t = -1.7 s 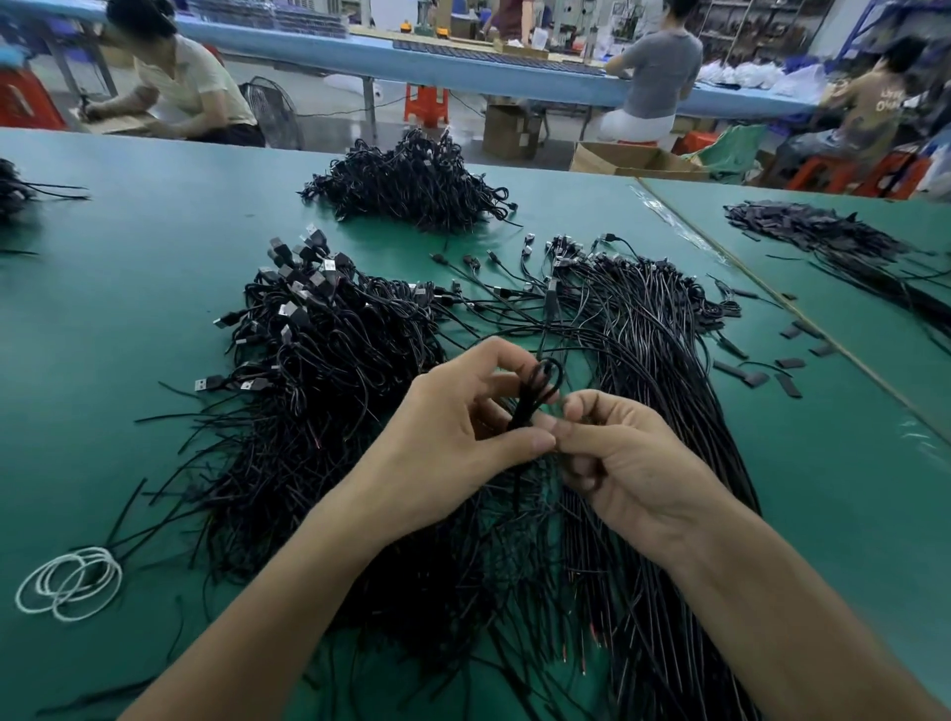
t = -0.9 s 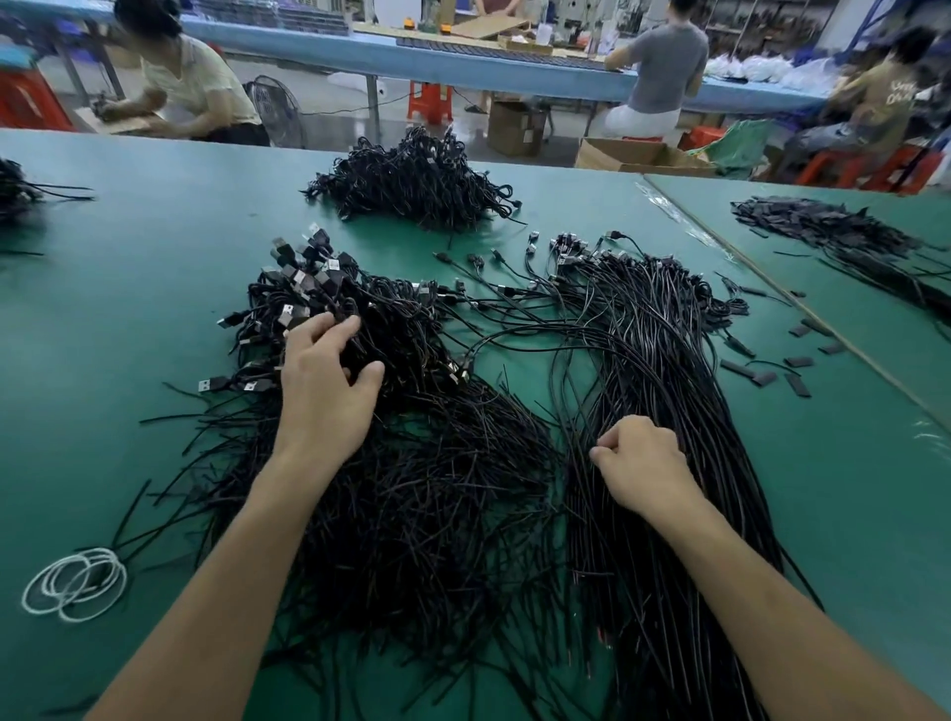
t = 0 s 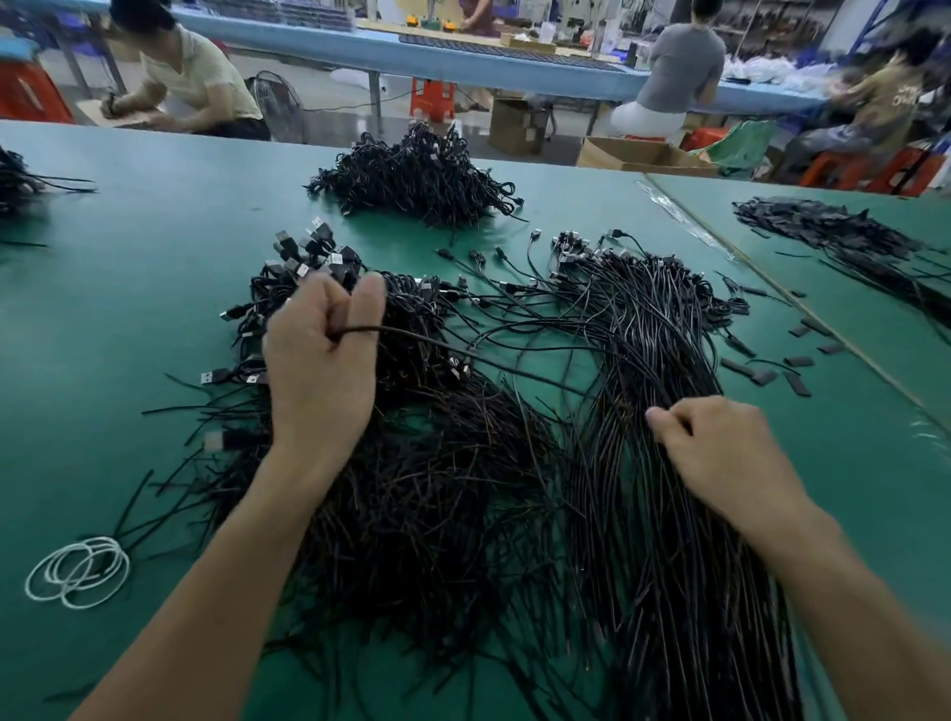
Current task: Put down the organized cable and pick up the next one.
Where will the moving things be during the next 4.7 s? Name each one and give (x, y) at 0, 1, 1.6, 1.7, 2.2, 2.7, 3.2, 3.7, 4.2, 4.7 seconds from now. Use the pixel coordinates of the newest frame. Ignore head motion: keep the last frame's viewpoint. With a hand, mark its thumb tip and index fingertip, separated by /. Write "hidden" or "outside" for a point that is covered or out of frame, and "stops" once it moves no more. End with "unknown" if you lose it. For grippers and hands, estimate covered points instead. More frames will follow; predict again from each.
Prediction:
black USB cable: (475, 358) (558, 359) (533, 411) (534, 410) (480, 412) (460, 412) (501, 437) (458, 454) (497, 452) (445, 376)
left hand: (371, 270)/(347, 331) (553, 386)/(502, 475) (543, 374)/(537, 458) (545, 356)/(535, 462) (470, 321)/(527, 330) (496, 312)/(501, 389) (526, 359)/(541, 453) (525, 360)/(472, 433) (526, 355)/(584, 427) (454, 318)/(448, 401)
right hand: (653, 406)/(670, 449) (600, 330)/(579, 349) (531, 400)/(549, 432) (534, 392)/(543, 407) (495, 443)/(514, 484) (525, 372)/(518, 409) (519, 400)/(528, 413) (534, 402)/(544, 407) (510, 398)/(532, 409) (494, 481)/(491, 465)

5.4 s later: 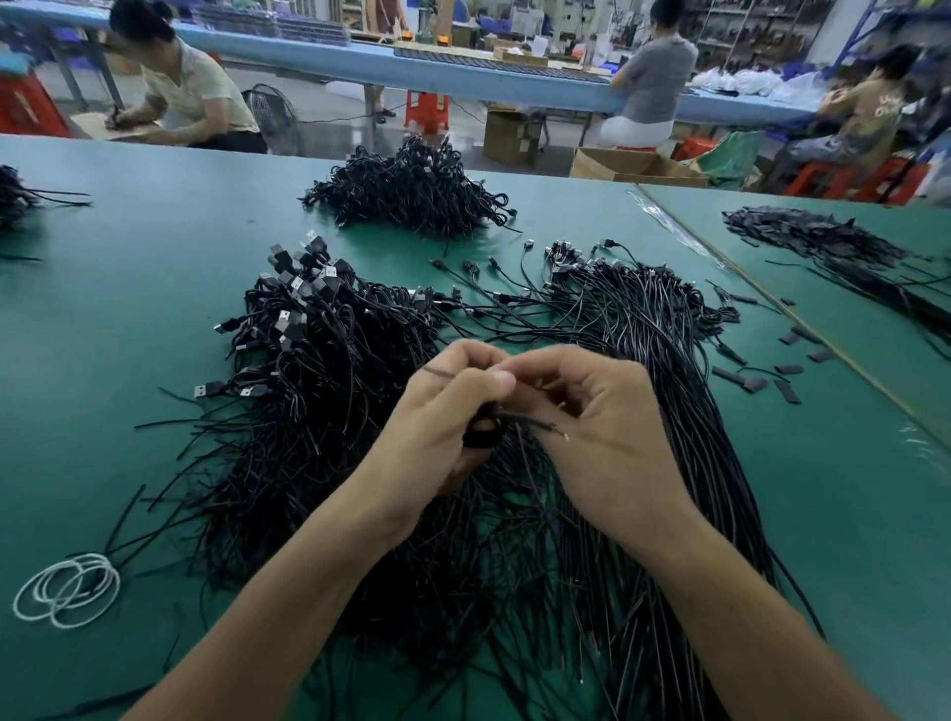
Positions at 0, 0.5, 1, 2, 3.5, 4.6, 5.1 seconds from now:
black USB cable: (484, 424) (459, 396) (466, 386) (496, 482) (528, 379) (511, 394) (539, 392)
black twist tie: (483, 387) (434, 383) (442, 388) hidden hidden hidden hidden
left hand: (500, 379)/(522, 383) (435, 316)/(519, 323) (435, 309)/(512, 382) (557, 557)/(522, 506) (477, 350)/(522, 330) (439, 319)/(476, 341) (558, 404)/(541, 459)
right hand: (489, 387)/(485, 376) (479, 400)/(486, 402) (498, 412)/(490, 402) (493, 464)/(493, 450) (536, 399)/(561, 382) (518, 408)/(559, 402) (538, 386)/(574, 387)

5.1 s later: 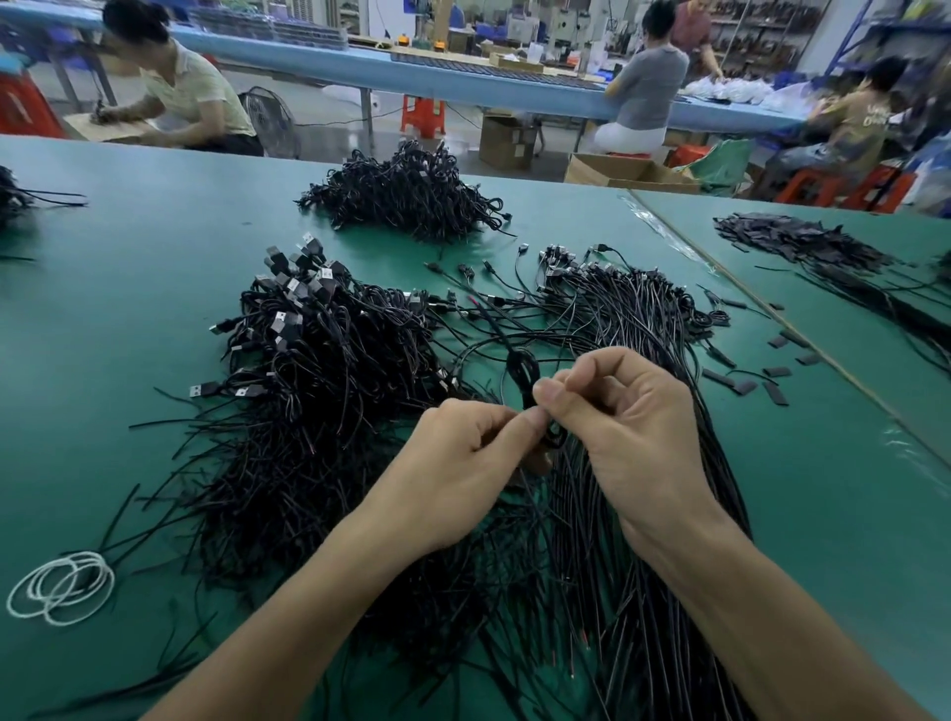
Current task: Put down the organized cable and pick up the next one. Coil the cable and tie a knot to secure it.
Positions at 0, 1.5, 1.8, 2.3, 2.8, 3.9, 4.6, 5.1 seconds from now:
black USB cable: (532, 394) (354, 313) hidden hidden hidden hidden hidden hidden
black USB cable: hidden (597, 416) (476, 406) (521, 355) (512, 358) (471, 449) (481, 441) (451, 446)
left hand: (550, 405)/(533, 460) (388, 325)/(363, 293) (500, 410)/(525, 365) (441, 313)/(407, 359) (500, 370)/(440, 412) (509, 358)/(506, 439) (507, 365)/(516, 463) (464, 342)/(492, 353)
right hand: (531, 387)/(565, 388) (600, 412)/(595, 417) (480, 415)/(475, 430) (669, 392)/(669, 407) (576, 334)/(561, 360) (526, 374)/(512, 417) (504, 401)/(521, 422) (463, 466)/(467, 508)

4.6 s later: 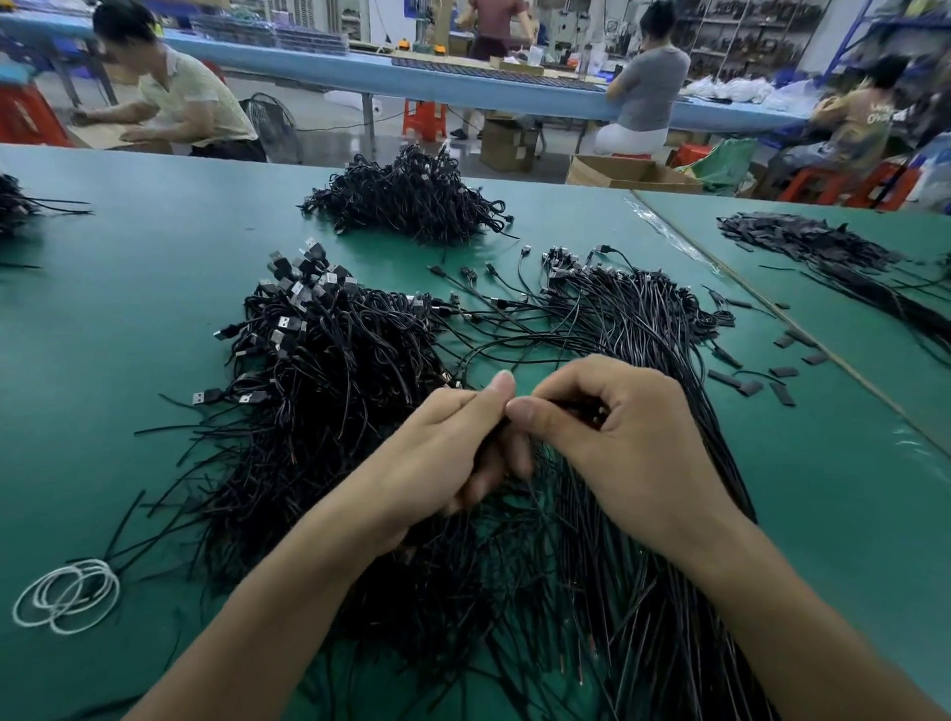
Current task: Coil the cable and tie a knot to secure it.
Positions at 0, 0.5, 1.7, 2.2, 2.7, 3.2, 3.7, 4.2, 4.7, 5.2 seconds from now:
black USB cable: (487, 446) (457, 451) (449, 394) (421, 381) (470, 414) (501, 428) (482, 406) (474, 503) (512, 499) (508, 473)
black twist tie: hidden hidden hidden (507, 494) (554, 407) (522, 416) (442, 395) hidden hidden hidden
left hand: (512, 369)/(523, 468) (469, 346)/(498, 356) (446, 335)/(466, 425) (402, 320)/(438, 415) (473, 363)/(493, 441) (502, 371)/(530, 411) (456, 340)/(521, 424) (513, 447)/(503, 486) (561, 532)/(543, 550) (535, 482)/(531, 504)
right hand: (510, 405)/(527, 427) (469, 471)/(474, 514) (498, 424)/(499, 437) (499, 486)/(505, 489) (546, 383)/(551, 385) (529, 414)/(512, 400) (497, 430)/(491, 421) (498, 460)/(493, 469) (504, 480)/(508, 493) (504, 451)/(510, 448)

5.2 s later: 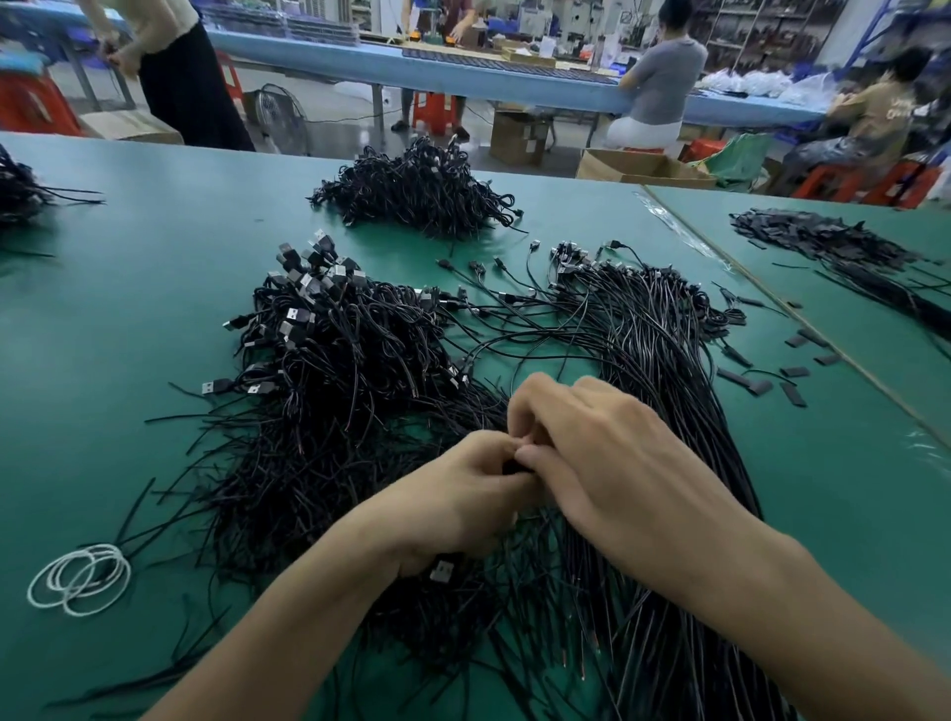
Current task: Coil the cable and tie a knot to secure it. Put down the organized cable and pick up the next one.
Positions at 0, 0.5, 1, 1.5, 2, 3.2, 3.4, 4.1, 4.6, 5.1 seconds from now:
black USB cable: (516, 467) (523, 376) (515, 379) (521, 388) (533, 400) (539, 403) (475, 353) hidden hidden hidden
black USB cable: hidden hidden hidden hidden hidden hidden hidden (559, 374) (547, 387) (527, 345)
left hand: (543, 477)/(539, 499) (539, 392)/(548, 354) (481, 361)/(545, 323) (554, 412)/(500, 385) (491, 351)/(510, 371) (543, 433)/(554, 372) (488, 384)/(479, 331) (510, 404)/(527, 346) (500, 357)/(451, 418) (399, 267)/(406, 309)
right hand: (512, 445)/(519, 442) (541, 373)/(573, 371) (522, 416)/(557, 403) (543, 387)/(581, 380) (540, 407)/(575, 394) (540, 423)/(578, 423) (560, 423)/(567, 430) (555, 378)/(549, 389) (625, 413)/(642, 454) (676, 392)/(696, 430)

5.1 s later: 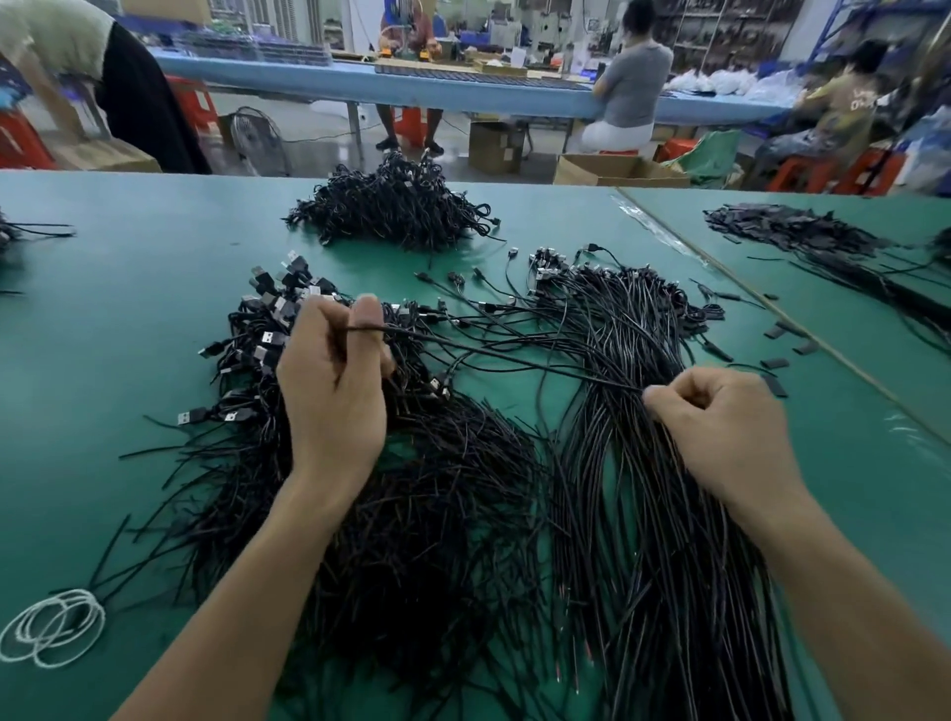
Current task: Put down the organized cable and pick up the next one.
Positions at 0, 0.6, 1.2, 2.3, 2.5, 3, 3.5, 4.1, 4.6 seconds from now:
black USB cable: (498, 357) (475, 433) (515, 372) (420, 447) (447, 443) (426, 437) (499, 469) (455, 502) (469, 457)
left hand: (362, 289)/(373, 329) (485, 414)/(457, 430) (502, 408)/(450, 461) (413, 314)/(426, 379) (448, 351)/(495, 370) (447, 333)/(451, 408) (519, 397)/(502, 492) (516, 402)/(450, 494) (483, 360)/(524, 467)
right hand: (651, 393)/(672, 429) (476, 430)/(469, 424) (591, 331)/(567, 377) (459, 461)/(477, 516) (465, 470)/(490, 516) (492, 432)/(477, 468) (493, 476)/(497, 477) (498, 451)/(517, 448) (486, 394)/(483, 398)

